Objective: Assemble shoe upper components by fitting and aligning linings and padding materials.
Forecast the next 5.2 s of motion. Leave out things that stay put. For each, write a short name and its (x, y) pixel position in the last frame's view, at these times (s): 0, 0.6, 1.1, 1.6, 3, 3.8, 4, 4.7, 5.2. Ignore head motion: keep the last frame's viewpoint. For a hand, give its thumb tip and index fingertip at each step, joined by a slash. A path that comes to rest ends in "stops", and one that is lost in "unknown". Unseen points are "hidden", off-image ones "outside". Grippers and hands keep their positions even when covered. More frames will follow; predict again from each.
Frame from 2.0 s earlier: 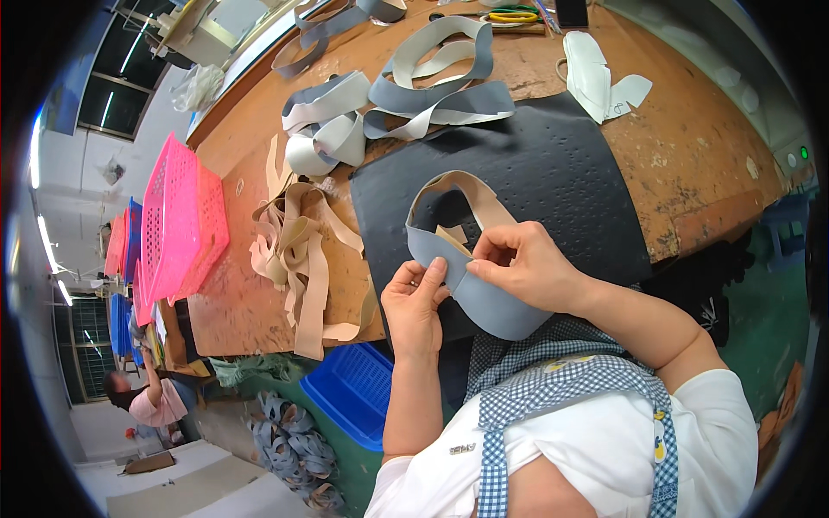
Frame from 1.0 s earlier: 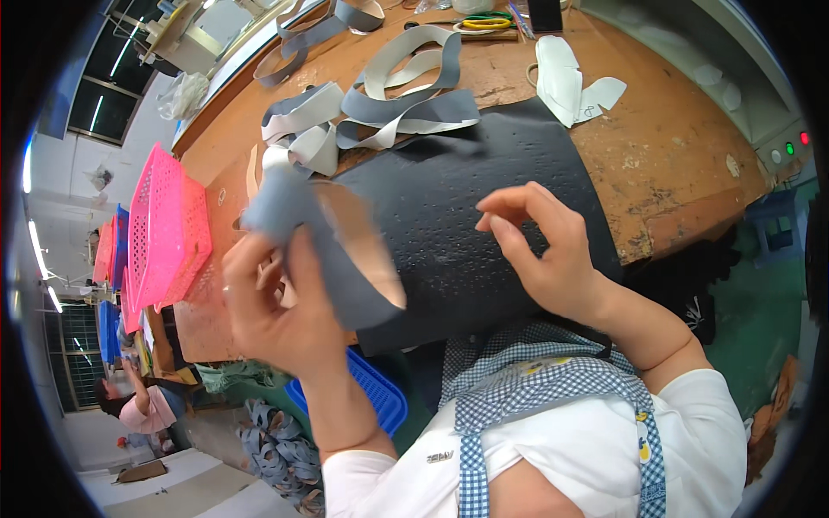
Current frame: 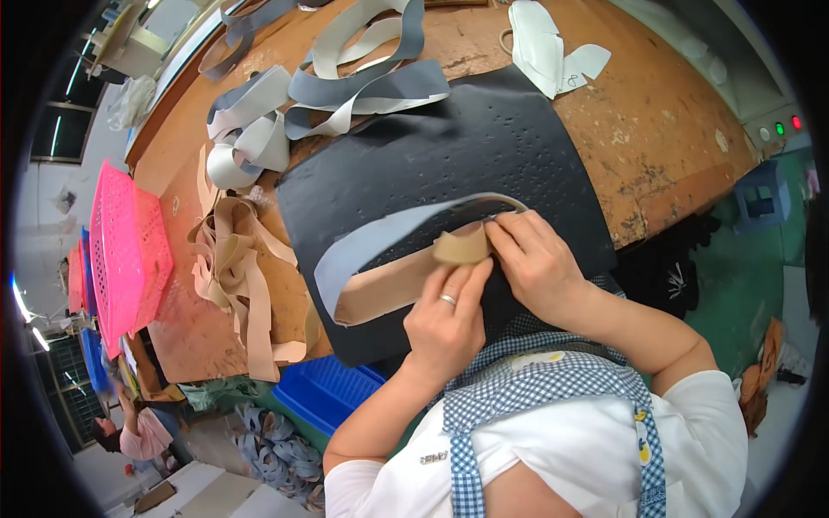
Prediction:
blue-grey shoe upper loop with beige lining: (414, 253) (412, 258) (409, 272) (408, 271) (438, 255) (423, 251) (423, 256) (424, 265) (419, 276)
left hand: (466, 292)/(477, 268) (442, 282)/(422, 280) (451, 302)/(452, 256) (458, 294)/(459, 243) (471, 289)/(474, 236) (482, 265)/(495, 216) (479, 289)/(477, 245) (512, 244)/(505, 230) (504, 237)/(502, 228)
right hand: (504, 250)/(493, 221) (484, 254)/(477, 230) (480, 236)/(486, 232) (483, 233)/(493, 232) (520, 208)/(529, 207) (488, 191)/(480, 156) (460, 182)/(459, 167) (524, 214)/(514, 194) (525, 226)/(502, 187)

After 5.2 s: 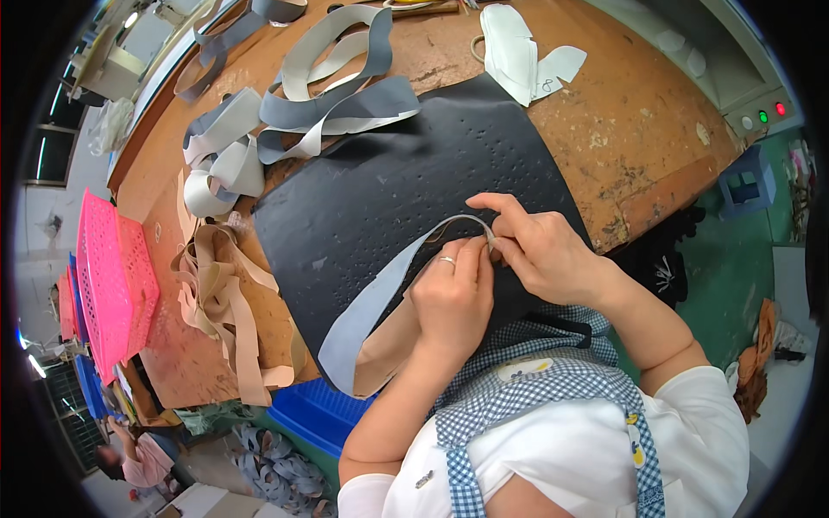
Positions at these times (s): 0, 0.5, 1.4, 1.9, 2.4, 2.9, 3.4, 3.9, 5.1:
blue-grey shoe upper loop with beige lining: (399, 298) (419, 281) (413, 278) (427, 278) (423, 276) (421, 273) (428, 268) (415, 259) (468, 222)
left hand: (483, 252)/(480, 244) (431, 273)/(415, 270) (454, 285)/(451, 263) (459, 307)/(468, 256) (471, 301)/(477, 245) (473, 299)/(481, 244) (483, 289)/(493, 232) (477, 284)/(466, 234) (454, 324)/(463, 305)
right hand: (504, 240)/(477, 203) (487, 262)/(476, 246) (488, 245)/(490, 240) (502, 238)/(505, 229) (507, 232)/(515, 226) (514, 223)/(522, 226) (511, 205)/(542, 193) (438, 162)/(440, 155) (504, 292)/(493, 276)

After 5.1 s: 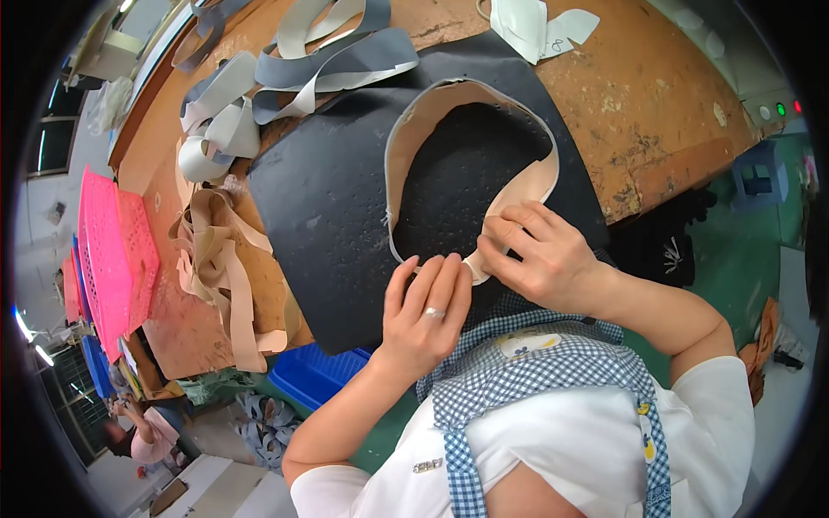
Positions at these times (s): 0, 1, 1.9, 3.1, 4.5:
blue-grey shoe upper loop with beige lining: (469, 181) (465, 179) (516, 181) (521, 179) (495, 210)
left hand: (452, 289)/(461, 268) (471, 272)/(476, 269) (492, 271)/(499, 252) (500, 224)/(483, 232) (470, 268)/(465, 278)
right hand: (506, 257)/(494, 239) (492, 284)/(488, 267) (594, 192)/(586, 185) (525, 251)/(523, 209) (502, 297)/(499, 241)

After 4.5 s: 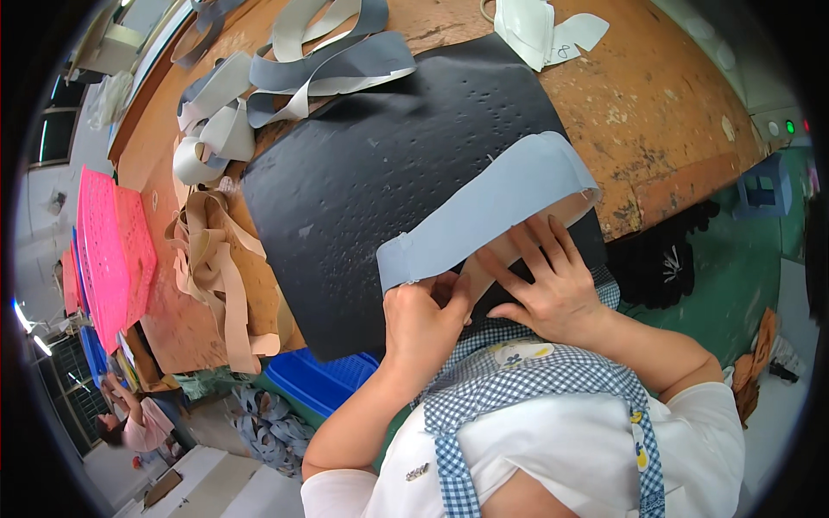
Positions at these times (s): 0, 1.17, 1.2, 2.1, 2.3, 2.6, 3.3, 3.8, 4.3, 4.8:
blue-grey shoe upper loop with beige lining: (492, 220) (486, 223) (485, 224) (481, 227) (481, 227) (481, 219) (474, 220) (469, 220) (425, 215) (436, 214)
left hand: (465, 279)/(459, 288) (443, 309)/(438, 309) (445, 309)/(440, 310) (442, 311)/(431, 315) (443, 314)/(431, 320) (428, 332)/(430, 323) (424, 329)/(435, 314) (423, 316)/(426, 312) (429, 316)/(418, 303) (437, 315)/(436, 302)
right hand: (496, 309)/(495, 253) (484, 331)/(467, 286) (484, 331)/(466, 286) (492, 328)/(449, 296) (490, 322)/(447, 296) (478, 326)/(443, 295) (477, 320)/(460, 300) (469, 326)/(453, 315) (472, 318)/(457, 305) (474, 315)/(458, 300)

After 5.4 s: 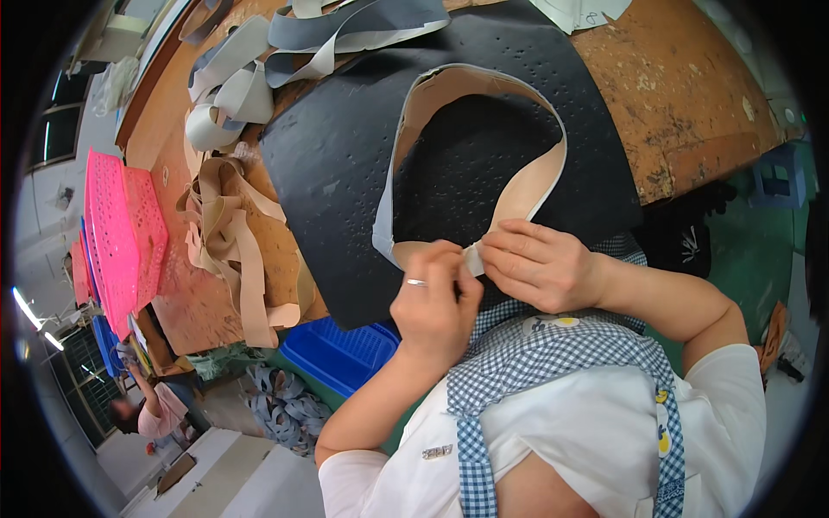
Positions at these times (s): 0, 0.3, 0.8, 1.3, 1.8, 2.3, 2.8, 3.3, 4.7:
blue-grey shoe upper loop with beige lining: (470, 171) (462, 172) (465, 170) (464, 170) (465, 169) (465, 172) (458, 158) (467, 138) (468, 195)
left hand: (456, 262)/(457, 256) (461, 261)/(451, 248) (460, 278)/(465, 255) (461, 282)/(468, 257) (459, 280)/(470, 259) (434, 292)/(449, 269) (422, 258)/(430, 247) (447, 248)/(446, 226) (404, 157)/(392, 141)
right hand: (508, 278)/(495, 265) (507, 280)/(497, 267) (508, 278)/(497, 263) (509, 278)/(495, 263) (510, 266)/(501, 253) (500, 281)/(484, 260) (478, 271)/(467, 248) (490, 235)/(488, 219) (432, 121)/(443, 117)

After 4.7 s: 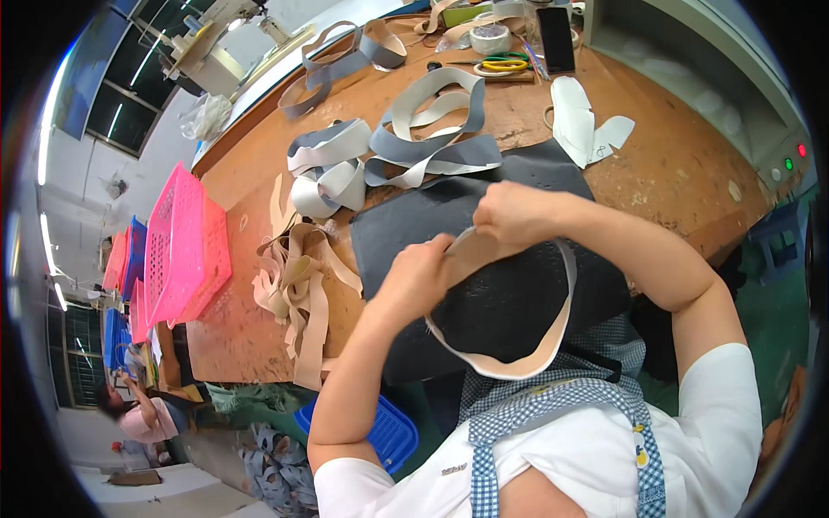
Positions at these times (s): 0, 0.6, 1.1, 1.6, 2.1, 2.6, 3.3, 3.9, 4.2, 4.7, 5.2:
blue-grey shoe upper loop with beige lining: (500, 300) (492, 311) (324, 86) stops
grey shoe upper loop with white inside: (433, 111) (433, 111) (442, 108) (351, 2) (396, 267) (428, 252) stops
beige lining strip: hidden hidden hidden hidden hidden hidden (281, 289) (397, 211) (433, 270) (435, 267) (481, 289)
small translucent padding piece: hidden hidden hidden (737, 120) (737, 120) (692, 90) (534, 163) (518, 191) (503, 215) (452, 294) (508, 286)
left hand: (460, 261)/(453, 248) (427, 262)/(417, 252) (495, 114)/(468, 118) outside (358, 231)/(363, 222) (424, 293)/(427, 266) (297, 285)/(287, 280) (365, 207)/(372, 195) (391, 234)/(369, 180) (382, 245)/(377, 251) (462, 293)/(458, 299)
right hand: (483, 237)/(490, 235) (531, 218)/(519, 239) (545, 227)/(542, 225) (527, 227)/(526, 224) (662, 127)/(662, 122) (675, 105)/(673, 93) (573, 168)/(561, 160) (374, 294)/(371, 230) (434, 243)/(415, 255) (491, 263)/(477, 254) (506, 265)/(513, 268)

